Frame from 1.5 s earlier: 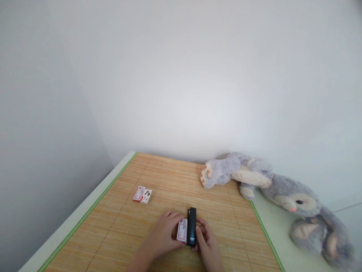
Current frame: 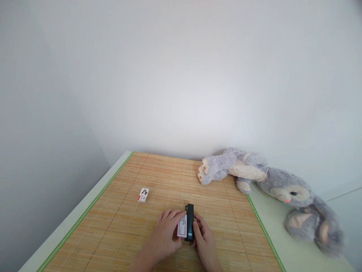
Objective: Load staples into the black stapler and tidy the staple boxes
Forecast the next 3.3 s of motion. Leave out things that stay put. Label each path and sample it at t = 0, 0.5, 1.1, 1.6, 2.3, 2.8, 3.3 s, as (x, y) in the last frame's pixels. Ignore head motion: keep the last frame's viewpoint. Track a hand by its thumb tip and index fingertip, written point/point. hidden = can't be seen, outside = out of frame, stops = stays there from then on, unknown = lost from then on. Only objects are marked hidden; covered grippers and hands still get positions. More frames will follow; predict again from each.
black stapler: (190, 222) (189, 223) (190, 223) (189, 222) (235, 220) stops
red and white staple box: (182, 225) (181, 226) (181, 226) (182, 224) (232, 224) stops
small white box with black picture: (144, 195) (147, 196) (184, 209) (182, 208) (225, 207) stops
left hand: (177, 241)/(189, 213) (148, 189)/(147, 188) (184, 202)/(184, 202) (180, 213)/(180, 202) (227, 214)/(219, 201) (224, 235)/(224, 211) (229, 235)/(227, 212)
right hand: (195, 221)/(191, 214) (184, 244)/(195, 215) (185, 241)/(187, 214) (186, 238)/(186, 210) (236, 237)/(229, 219) (238, 242)/(232, 222) (238, 240)/(232, 222)

